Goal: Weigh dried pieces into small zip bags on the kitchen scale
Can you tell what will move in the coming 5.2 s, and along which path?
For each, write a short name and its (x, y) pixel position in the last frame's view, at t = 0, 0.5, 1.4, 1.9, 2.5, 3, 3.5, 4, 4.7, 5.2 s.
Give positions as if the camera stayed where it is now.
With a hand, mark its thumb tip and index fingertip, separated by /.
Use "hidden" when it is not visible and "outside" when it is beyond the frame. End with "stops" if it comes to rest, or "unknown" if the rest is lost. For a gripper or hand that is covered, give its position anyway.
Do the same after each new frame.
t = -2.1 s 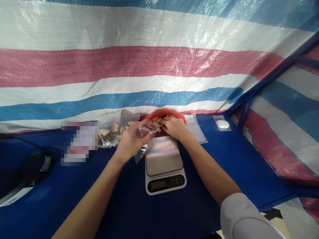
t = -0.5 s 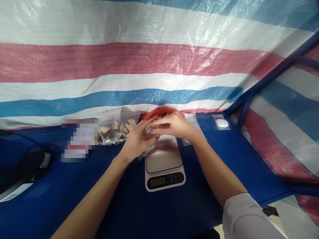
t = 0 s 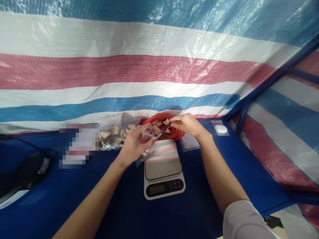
small clear zip bag: (147, 141) (147, 141) (149, 142) (150, 144) (149, 144) (151, 145) (153, 151) (166, 155) (167, 154) (163, 149)
left hand: (156, 138)/(154, 125) (157, 139)/(154, 126) (158, 140)/(157, 128) (160, 144)/(162, 132) (161, 143)/(158, 126) (165, 143)/(158, 123) (161, 137)/(160, 134) (165, 150)/(164, 140) (155, 161)/(154, 145) (139, 163)/(139, 149)
right hand: (171, 124)/(167, 124) (167, 131)/(165, 129) (164, 129)/(159, 127) (157, 139)/(152, 143) (155, 140)/(150, 140) (155, 138)/(151, 139) (164, 140)/(160, 138) (175, 149)/(172, 144) (188, 149)/(185, 143) (188, 156)/(185, 145)

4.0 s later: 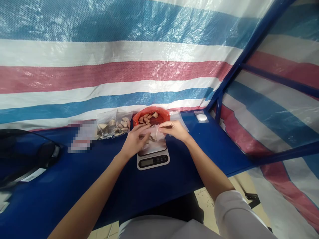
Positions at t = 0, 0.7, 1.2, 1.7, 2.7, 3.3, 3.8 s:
left hand: (150, 132)/(151, 127) (143, 141)/(143, 132) (132, 147)/(132, 137) (133, 148)/(133, 138) (138, 143)/(140, 135) (144, 142)/(146, 136) (146, 135)/(147, 130)
right hand: (157, 131)/(157, 128) (169, 131)/(168, 128) (173, 140)/(171, 132) (173, 140)/(171, 132) (170, 133)/(168, 129) (165, 137)/(165, 133) (161, 131)/(160, 128)

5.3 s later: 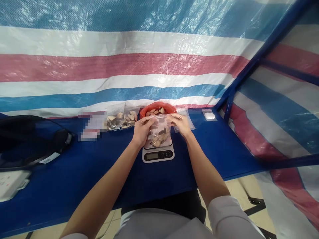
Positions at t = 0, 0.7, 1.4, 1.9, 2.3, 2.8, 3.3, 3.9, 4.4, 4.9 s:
small clear zip bag: (159, 131) (156, 132) (158, 133) (158, 133) (158, 134) (159, 135) (159, 138) (159, 139) (160, 139) (157, 137)
left hand: (157, 117)/(156, 119) (151, 116)/(151, 118) (151, 119)/(149, 122) (153, 120)/(151, 122) (153, 121)/(151, 123) (155, 121)/(153, 123) (155, 123)/(153, 125) (156, 124)/(155, 125) (159, 124)/(157, 125) (161, 122)/(160, 123)
right hand: (167, 116)/(166, 116) (166, 119)/(165, 121) (166, 118)/(166, 121) (164, 119)/(164, 122) (165, 119)/(165, 123) (163, 120)/(163, 122) stops

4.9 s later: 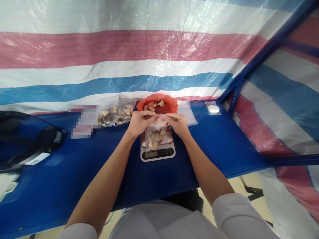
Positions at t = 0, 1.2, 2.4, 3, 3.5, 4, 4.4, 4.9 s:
small clear zip bag: (156, 133) (160, 137) (160, 135) (160, 133) (161, 134) (159, 132) (153, 125) (131, 111)
left hand: (160, 117)/(158, 118) (157, 119)/(155, 120) (156, 118)/(155, 118) (152, 118)/(152, 119) (153, 118)/(152, 120) (151, 116)/(151, 118) (142, 109)/(146, 112) (108, 109)/(111, 107)
right hand: (162, 117)/(160, 119) (159, 119)/(160, 119) (161, 118)/(160, 119) (164, 115)/(164, 119) (163, 117)/(162, 117) (164, 114)/(164, 117) (157, 121)/(158, 120) (135, 106)/(134, 105)

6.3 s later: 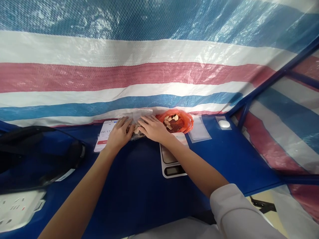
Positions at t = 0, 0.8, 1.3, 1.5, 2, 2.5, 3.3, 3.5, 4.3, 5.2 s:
small clear zip bag: (198, 129) (198, 129) (198, 129) (198, 129) (198, 129) (198, 129) (200, 130) (204, 133) (186, 141) (162, 155)
left hand: (133, 125)/(134, 120) (151, 137)/(152, 130) (157, 148)/(156, 140) (156, 149)/(155, 139) (157, 149)/(154, 139) (157, 147)/(155, 137) (156, 145)/(155, 138) (163, 145)/(163, 139) (179, 141)/(180, 136) (167, 137)/(164, 138)
right hand: (138, 127)/(137, 122) (177, 136)/(171, 130) (193, 142)/(191, 134) (193, 142)/(191, 134) (193, 142)/(192, 135) (194, 134)/(192, 128) (203, 133)/(200, 131) (210, 136)/(206, 134) (201, 133)/(193, 129) (171, 133)/(167, 131)

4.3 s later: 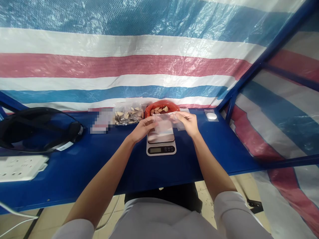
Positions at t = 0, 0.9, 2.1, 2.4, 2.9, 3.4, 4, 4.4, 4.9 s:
small clear zip bag: (165, 123) (143, 134) (145, 125) (145, 125) (150, 124) (154, 121) (154, 121) (152, 122) (150, 122)
left hand: (159, 123)/(161, 121) (148, 119)/(147, 121) (152, 112)/(150, 118) (152, 114)/(148, 121) (155, 115)/(151, 109) (162, 125)/(152, 105) (161, 124)/(154, 108) (161, 125)/(154, 109) (159, 122)/(154, 110)
right hand: (175, 115)/(172, 114) (151, 115)/(149, 115) (151, 114)/(152, 117) (155, 115)/(155, 120) (160, 115)/(160, 118) (158, 113)/(160, 117) (156, 111)/(156, 114) (155, 117)/(155, 121) (153, 116)/(151, 116)

